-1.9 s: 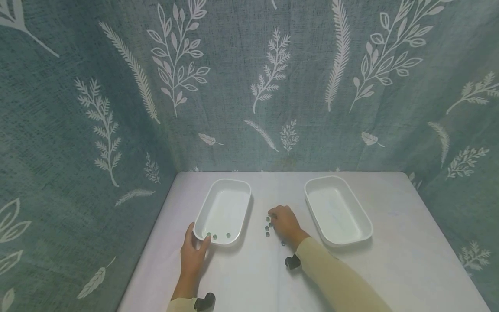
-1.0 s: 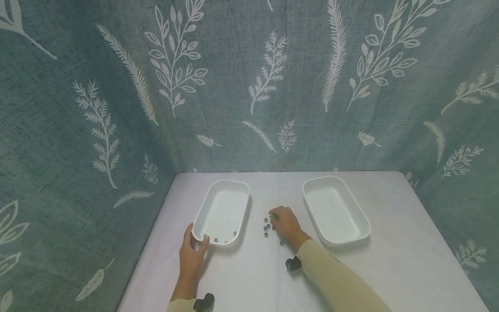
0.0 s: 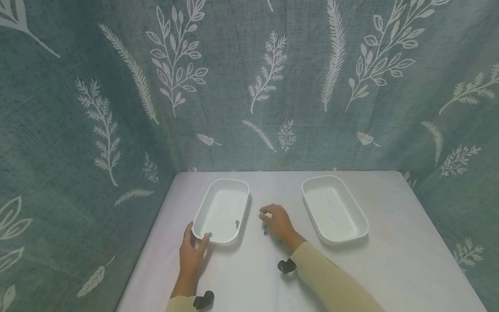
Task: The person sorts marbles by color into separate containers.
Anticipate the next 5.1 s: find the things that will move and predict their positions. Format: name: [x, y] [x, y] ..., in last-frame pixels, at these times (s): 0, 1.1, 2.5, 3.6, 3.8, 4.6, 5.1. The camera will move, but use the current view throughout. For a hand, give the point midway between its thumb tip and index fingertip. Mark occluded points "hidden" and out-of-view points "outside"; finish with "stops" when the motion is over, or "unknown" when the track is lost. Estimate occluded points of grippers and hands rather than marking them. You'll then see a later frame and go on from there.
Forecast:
green glass marble: [261, 216] [246, 216] [232, 231] [242, 194] [242, 194] [242, 194] hidden
right hand: [254, 212] [238, 214] [226, 229] [230, 227] [239, 221] [271, 211] [275, 216]

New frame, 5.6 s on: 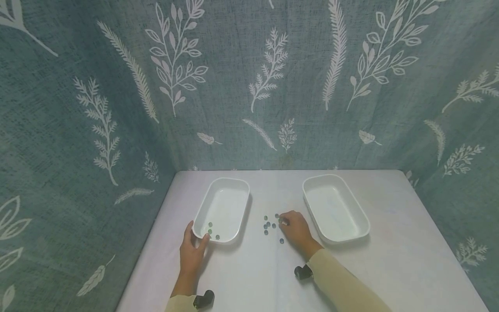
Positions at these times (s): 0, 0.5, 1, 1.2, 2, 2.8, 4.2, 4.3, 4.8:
green glass marble: [281, 219] [281, 219] [281, 216] [280, 216] [262, 218] [250, 219] [236, 221] [221, 214] [221, 214]
right hand: [273, 218] [274, 217] [273, 215] [273, 214] [255, 216] [241, 217] [231, 223] stops

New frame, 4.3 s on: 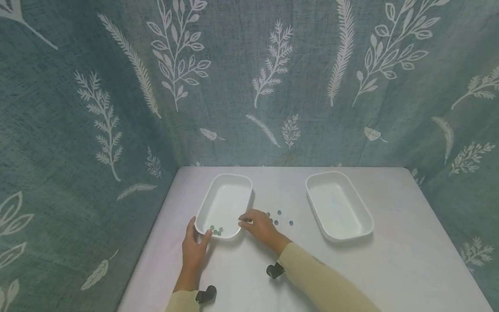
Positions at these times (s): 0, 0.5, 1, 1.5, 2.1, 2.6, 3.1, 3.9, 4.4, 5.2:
green glass marble: [268, 214] [268, 214] [268, 214] [268, 214] [268, 214] [269, 214] [268, 214] [268, 212] [263, 213] [253, 213]
right hand: [233, 220] [234, 219] [244, 216] [262, 206] [263, 208] [260, 211] [261, 211] [260, 210] [255, 213] [245, 211]

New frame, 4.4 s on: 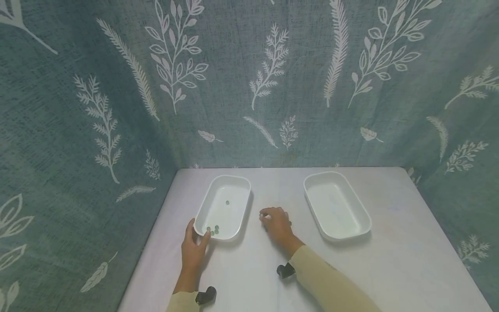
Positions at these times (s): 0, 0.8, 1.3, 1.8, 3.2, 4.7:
green glass marble: [261, 214] [251, 213] [244, 214] [241, 216] [238, 221] hidden
right hand: [254, 214] [244, 212] [237, 213] [235, 213] [235, 215] [324, 222]

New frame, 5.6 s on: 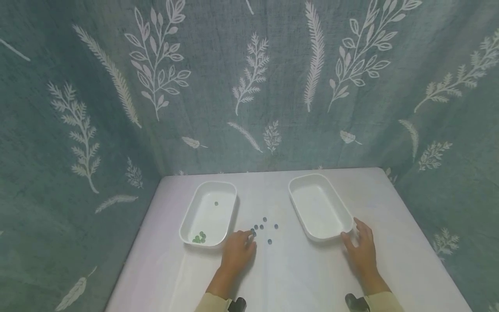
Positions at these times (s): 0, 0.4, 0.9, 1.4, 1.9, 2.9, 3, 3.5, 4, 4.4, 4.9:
blue glass marble: [254, 234] [254, 234] [255, 233] [261, 231] [265, 225] [293, 217] [295, 216] [299, 213] [297, 212] [298, 213] [320, 220]
left hand: [248, 236] [249, 233] [250, 233] [254, 232] [260, 224] [289, 218] [291, 217] [297, 218] [300, 220] stops

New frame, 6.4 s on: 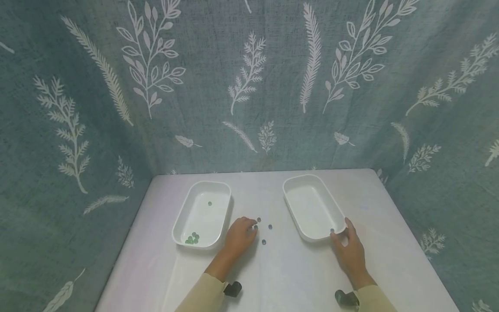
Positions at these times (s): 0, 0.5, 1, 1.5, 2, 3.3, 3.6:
blue glass marble: [246, 230] [246, 230] [246, 229] [248, 226] [263, 223] [303, 226] [308, 229]
left hand: [250, 224] [242, 226] [241, 225] [242, 222] [258, 220] [297, 225] [301, 228]

